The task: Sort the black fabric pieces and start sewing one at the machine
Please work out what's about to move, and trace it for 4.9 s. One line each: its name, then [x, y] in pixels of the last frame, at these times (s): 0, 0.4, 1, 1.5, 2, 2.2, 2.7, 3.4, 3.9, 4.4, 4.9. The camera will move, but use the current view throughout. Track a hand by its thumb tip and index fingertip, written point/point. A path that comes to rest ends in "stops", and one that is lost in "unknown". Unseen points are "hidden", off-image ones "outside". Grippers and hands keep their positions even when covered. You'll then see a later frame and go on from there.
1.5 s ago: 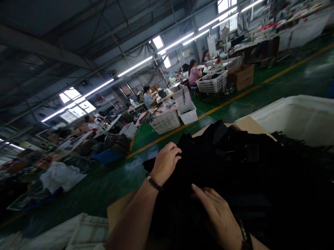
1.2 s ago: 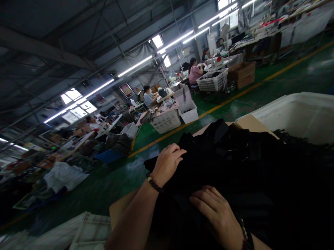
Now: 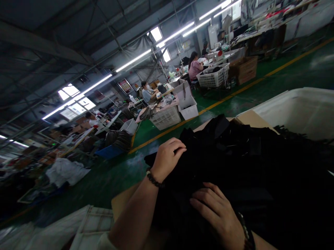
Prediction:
stack of black fabric pieces: [185, 187] [186, 190] [186, 189] [186, 187] [186, 186] [187, 186] [188, 195] [187, 187] stops
left hand: [185, 149]/[186, 151] [184, 149]/[185, 150] [183, 146]/[189, 142] [188, 154]/[188, 157] [185, 147]/[190, 143] [186, 147]/[188, 149] [195, 178]/[197, 183] [191, 163]/[194, 167] [182, 152]/[186, 146] [183, 151]/[185, 154] [188, 172]/[189, 179]
right hand: [203, 212]/[191, 204] [205, 215]/[192, 207] [207, 212]/[192, 202] [208, 204]/[195, 200] [209, 204]/[197, 203] [216, 204]/[198, 190] [211, 200]/[197, 196] [215, 199]/[199, 193] [210, 202]/[198, 199] [213, 202]/[197, 186] [214, 200]/[200, 194]

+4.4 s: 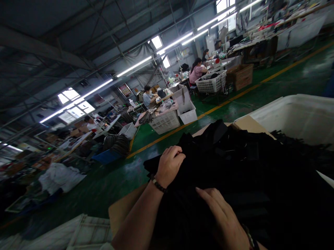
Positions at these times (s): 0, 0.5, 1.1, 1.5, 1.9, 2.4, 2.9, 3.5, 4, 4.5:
stack of black fabric pieces: [186, 193] [187, 194] [186, 193] [186, 194] [186, 193] [187, 196] [186, 192] [187, 202] [186, 193] [186, 193]
left hand: [183, 156]/[185, 159] [188, 177]/[188, 185] [182, 156]/[185, 157] [187, 173]/[189, 178] [182, 158]/[186, 155] [190, 184]/[192, 188] [185, 155]/[188, 154] [195, 189]/[196, 195] [186, 156]/[190, 153] [186, 161]/[187, 161]
right hand: [213, 208]/[196, 191] [214, 206]/[200, 199] [211, 207]/[197, 200] [211, 205]/[197, 198] [212, 208]/[195, 202] [208, 207]/[197, 198] [214, 207]/[197, 193] [207, 207]/[194, 197] [210, 208]/[196, 201] [211, 208]/[196, 194]

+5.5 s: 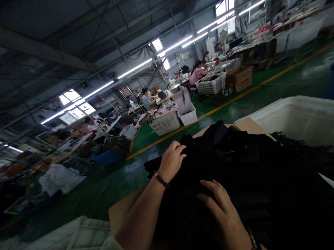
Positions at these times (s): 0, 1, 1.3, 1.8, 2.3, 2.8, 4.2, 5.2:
stack of black fabric pieces: [186, 194] [186, 194] [186, 195] [186, 209] [188, 208] [186, 199] [186, 195] [184, 199]
left hand: [184, 155]/[187, 149] [182, 157]/[186, 154] [186, 165]/[188, 168] [195, 195]/[194, 201] [194, 199]/[184, 198] [187, 175]/[189, 177] [185, 158]/[188, 160] [181, 163]/[186, 158]
right hand: [213, 206]/[199, 199] [209, 213]/[195, 204] [211, 209]/[195, 199] [211, 209]/[196, 203] [210, 215]/[195, 206] [210, 227]/[197, 209] [212, 208]/[196, 201] [208, 213]/[195, 203]

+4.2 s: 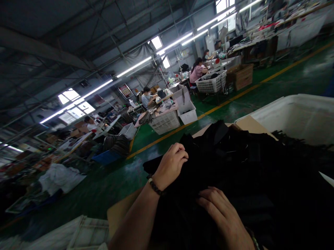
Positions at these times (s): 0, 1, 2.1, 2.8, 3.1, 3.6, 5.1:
stack of black fabric pieces: [185, 197] [184, 201] [187, 214] [184, 206] [185, 209] [188, 218] outside
left hand: [185, 158]/[188, 161] [181, 163]/[186, 158] [191, 196]/[196, 202] [204, 173]/[212, 169] [196, 187]/[193, 188] [197, 200]/[193, 201] [153, 248]/[176, 216]
right hand: [213, 211]/[196, 203] [209, 216]/[195, 205] [207, 215]/[196, 204] [207, 221]/[193, 206] [206, 222]/[193, 208] [206, 220]/[196, 208] outside/[206, 249]

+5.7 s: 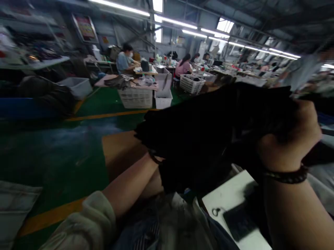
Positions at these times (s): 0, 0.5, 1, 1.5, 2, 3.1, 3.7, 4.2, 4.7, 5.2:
stack of black fabric pieces: [211, 132] outside outside outside outside outside outside outside outside outside

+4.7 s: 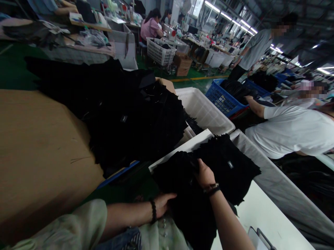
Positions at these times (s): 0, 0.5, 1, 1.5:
stack of black fabric pieces: [189, 193] [206, 201] [261, 168] [224, 171]
left hand: [177, 195]/[176, 193] [182, 201]/[185, 193] [260, 136]/[254, 134] [228, 147]/[226, 145]
right hand: [195, 170]/[195, 162] [239, 213]/[245, 197] [305, 167]/[307, 168] [246, 165]/[244, 166]

